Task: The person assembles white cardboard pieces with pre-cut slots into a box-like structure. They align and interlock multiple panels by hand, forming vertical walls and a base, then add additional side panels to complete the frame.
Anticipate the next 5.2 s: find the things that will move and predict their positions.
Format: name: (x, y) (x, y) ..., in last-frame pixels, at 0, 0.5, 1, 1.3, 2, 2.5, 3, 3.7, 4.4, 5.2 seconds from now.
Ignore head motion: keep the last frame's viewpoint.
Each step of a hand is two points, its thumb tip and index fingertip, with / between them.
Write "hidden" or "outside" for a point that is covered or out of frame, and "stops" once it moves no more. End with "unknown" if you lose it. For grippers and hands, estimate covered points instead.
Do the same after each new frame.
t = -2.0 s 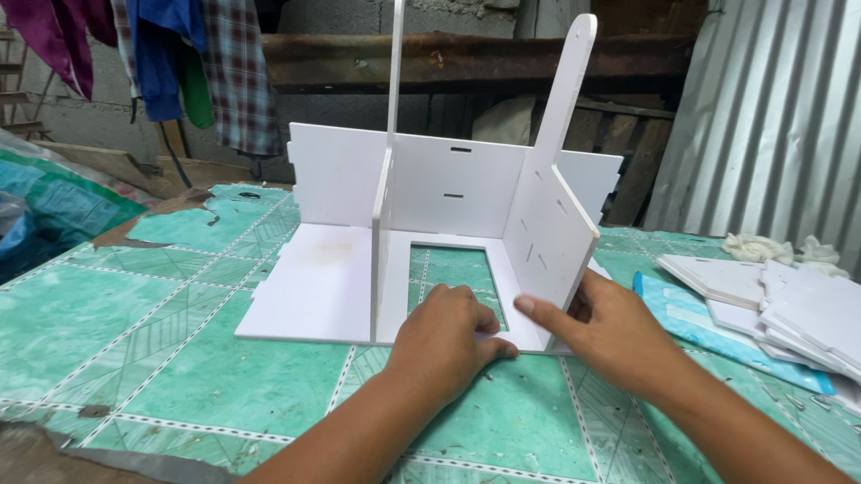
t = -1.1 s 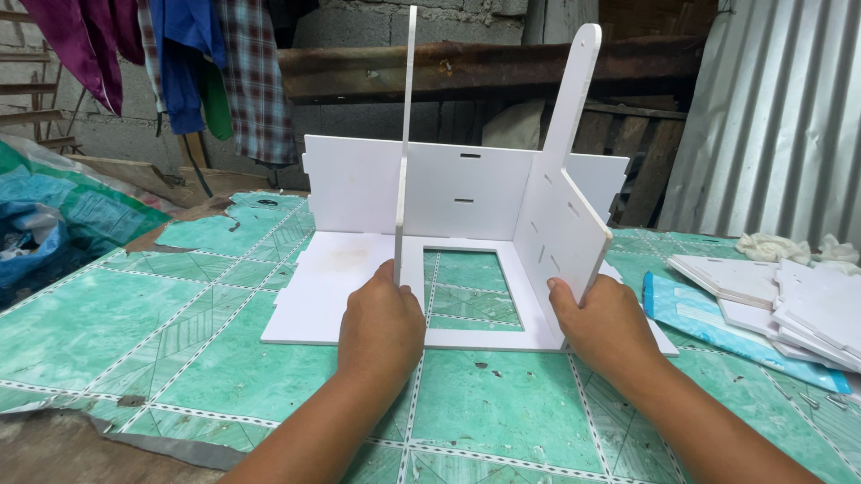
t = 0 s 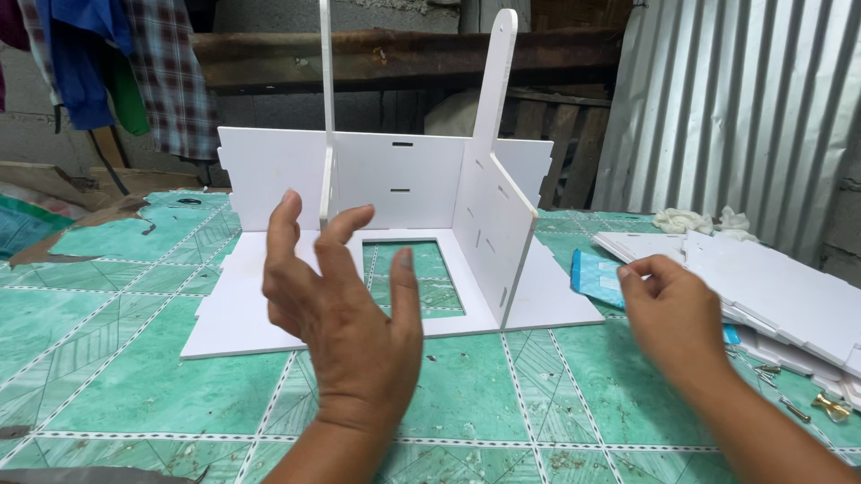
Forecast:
small white tabbed panel: (760, 280) (750, 268) (741, 261) (677, 269) (667, 263) (617, 308) (601, 315) stops
large white tabbed panel: (821, 307) (821, 307) (821, 307) (821, 307) (821, 307) (821, 307) (821, 307) (793, 276) (837, 113) (538, 172)
left hand: (406, 260)/(366, 220) (493, 265)/(487, 266) (488, 256)/(484, 286) (471, 254)/(475, 295) (472, 255)/(473, 293) (497, 255)/(512, 316) (514, 260)/(525, 296) (522, 264)/(527, 307) (515, 220)/(544, 254) (407, 174)/(447, 212)
right hand: (624, 277)/(630, 278) (687, 309)/(700, 294) (694, 288)/(671, 252) (630, 319)/(628, 301) (714, 272)/(719, 268) (664, 303)/(662, 297) (650, 311)/(666, 282) (727, 334)/(731, 284) (741, 225)/(715, 184) (553, 261)/(504, 232)

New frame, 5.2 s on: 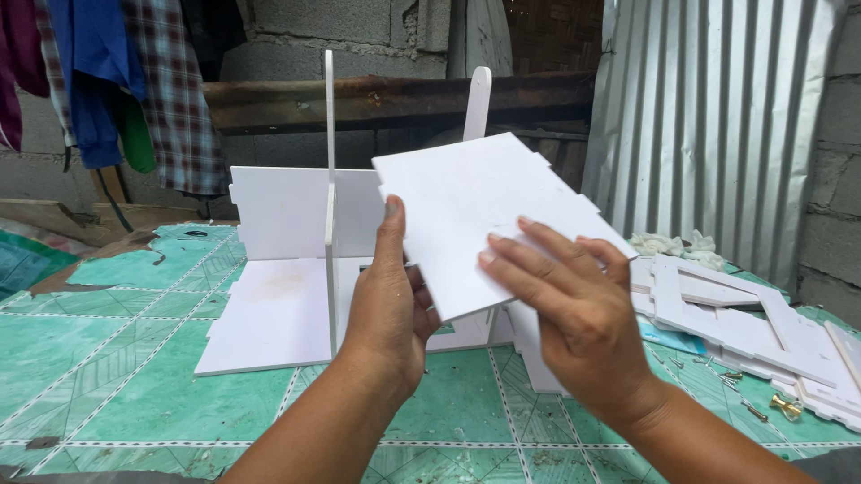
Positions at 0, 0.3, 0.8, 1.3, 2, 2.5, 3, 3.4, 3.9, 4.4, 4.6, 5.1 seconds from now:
large white tabbed panel: (487, 218) (433, 247) (425, 312) hidden (386, 252) (388, 265) (376, 269) (371, 274) (385, 281) (483, 258) (476, 282) (357, 234)
left hand: (396, 212)/(433, 244) (367, 231)/(391, 248) (354, 263)/(369, 286) (341, 274)/(300, 279) (340, 256)/(345, 265) (341, 256)/(346, 263) (344, 266)/(338, 261) (342, 271)/(336, 265) (346, 270)/(324, 255) (386, 181)/(356, 176) (380, 191)/(369, 220) (260, 214)/(242, 237)
right hand: (528, 287)/(482, 261) (474, 332)/(459, 263) (551, 296)/(511, 302) (498, 336)/(495, 321) (439, 240)/(433, 247) (457, 244)/(440, 256) (464, 239)/(444, 251) (463, 246)/(447, 255) (489, 228)/(466, 264) (595, 187)/(548, 202) (570, 195)/(520, 225) (547, 215)/(447, 261)

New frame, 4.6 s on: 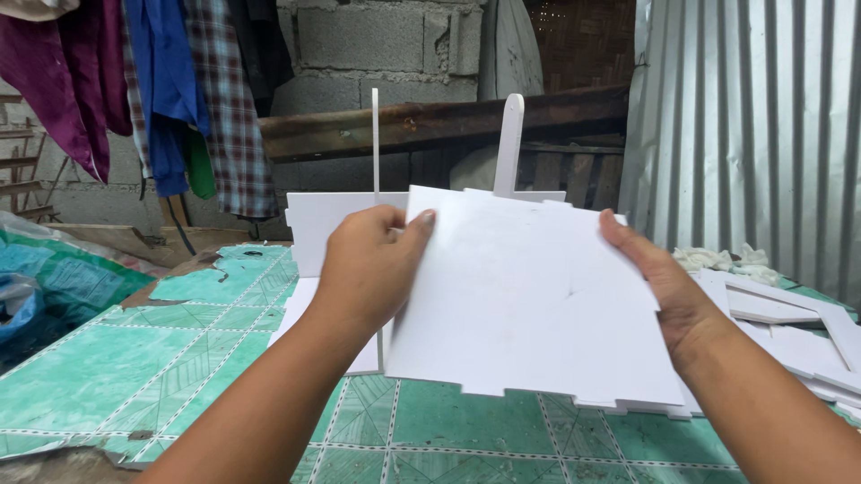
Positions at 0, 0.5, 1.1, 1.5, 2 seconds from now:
large white tabbed panel: (531, 296) (417, 253) (482, 283) (475, 285) (477, 294)
left hand: (430, 215)/(419, 241) (330, 238)/(312, 258) (369, 305)/(389, 310) (416, 311)/(365, 272) (394, 298)/(388, 268)
right hand: (611, 213)/(562, 242) (589, 234)/(492, 277) (533, 311)/(500, 299) (547, 316)/(524, 311) (534, 327)/(518, 319)

